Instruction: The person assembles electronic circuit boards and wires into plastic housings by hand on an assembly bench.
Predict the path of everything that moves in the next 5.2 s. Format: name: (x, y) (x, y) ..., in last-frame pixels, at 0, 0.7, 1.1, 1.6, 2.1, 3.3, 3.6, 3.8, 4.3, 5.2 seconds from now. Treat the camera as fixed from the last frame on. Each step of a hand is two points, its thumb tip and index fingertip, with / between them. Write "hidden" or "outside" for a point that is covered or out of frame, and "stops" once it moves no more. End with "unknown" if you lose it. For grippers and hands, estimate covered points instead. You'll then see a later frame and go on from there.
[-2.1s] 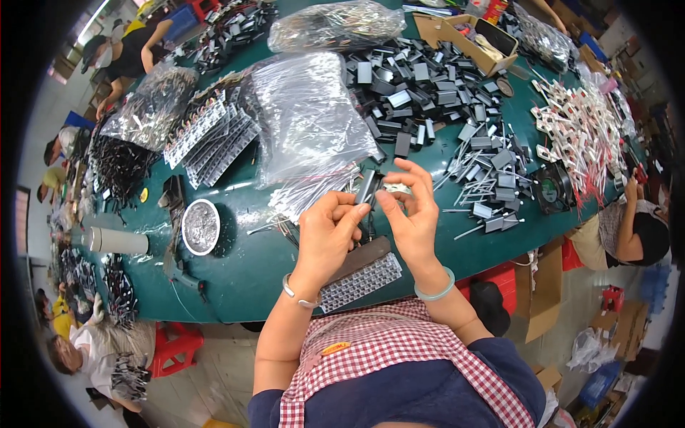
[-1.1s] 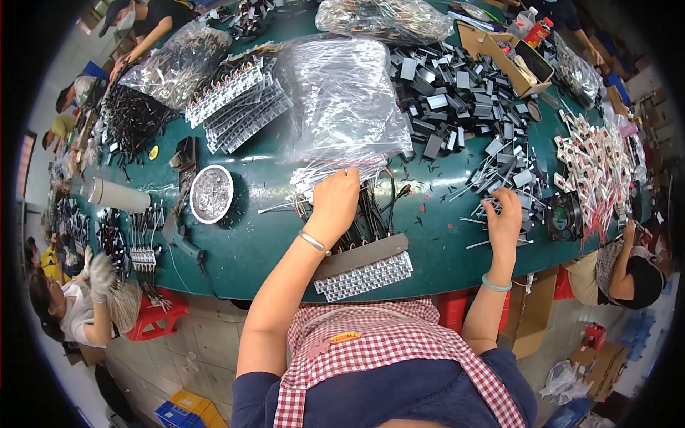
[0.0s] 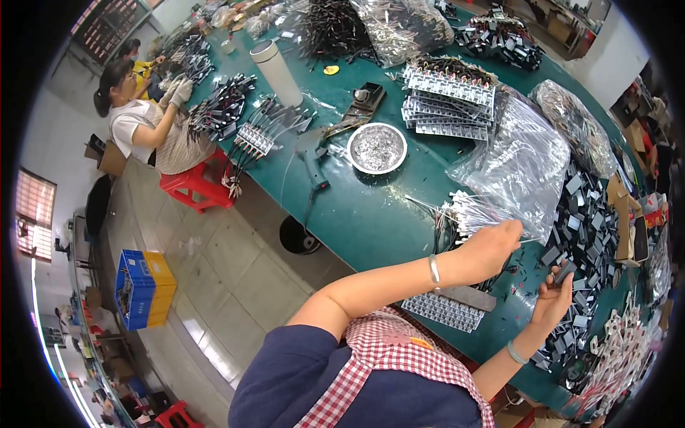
dark plastic housing: (564, 272) (520, 273) (520, 280) (506, 287) (502, 282) hidden hidden hidden hidden hidden
dark plastic housing: hidden hidden hidden hidden hidden hidden hidden (563, 263) (544, 284) (542, 297)
short white wire: (527, 241) (506, 256) (513, 262) (495, 273) (492, 270) hidden hidden hidden hidden hidden
short white wire: hidden hidden hidden hidden hidden hidden hidden hidden (546, 275) (538, 289)
left hand: (514, 246)/(512, 241) (495, 259)/(506, 251) (501, 265)/(510, 259) (487, 273)/(486, 271) (490, 280)/(482, 275) (480, 233)/(485, 231) (500, 234)/(501, 232) (501, 238)/(501, 234) (535, 276)/(542, 273) (531, 288)/(534, 286)
right hand: (570, 274)/(565, 261) (506, 280)/(525, 257) (508, 287)/(527, 266) (502, 297)/(514, 276) (499, 293)/(514, 272) (552, 302)/(560, 301) (554, 264)/(565, 255) (555, 266)/(568, 258) (548, 286)/(547, 268) (526, 292)/(541, 282)

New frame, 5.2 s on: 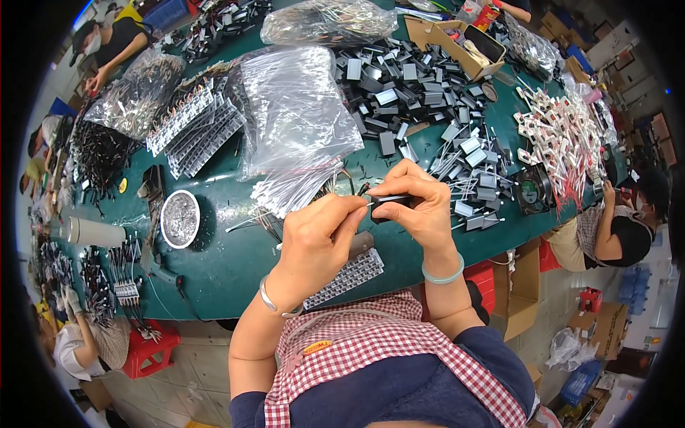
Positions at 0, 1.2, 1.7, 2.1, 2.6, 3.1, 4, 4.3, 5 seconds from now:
dark plastic housing: (392, 200) (370, 219) (365, 210) (371, 217) (365, 219) (353, 206) hidden hidden hidden
left hand: (361, 211)/(362, 207) (362, 210)/(359, 224) (358, 199)/(353, 215) (367, 202)/(358, 219) (360, 207)/(351, 221) (345, 201)/(338, 209) (235, 199)/(243, 199) (137, 283)/(134, 284) (124, 313)/(113, 302)
right hand: (369, 214)/(373, 191) (368, 212)/(366, 205) (364, 204)/(363, 199) (371, 207)/(371, 202) (366, 211)/(366, 206) (372, 202)/(370, 201) (498, 154)/(501, 152) (487, 160)/(490, 159) (504, 165)/(506, 158)

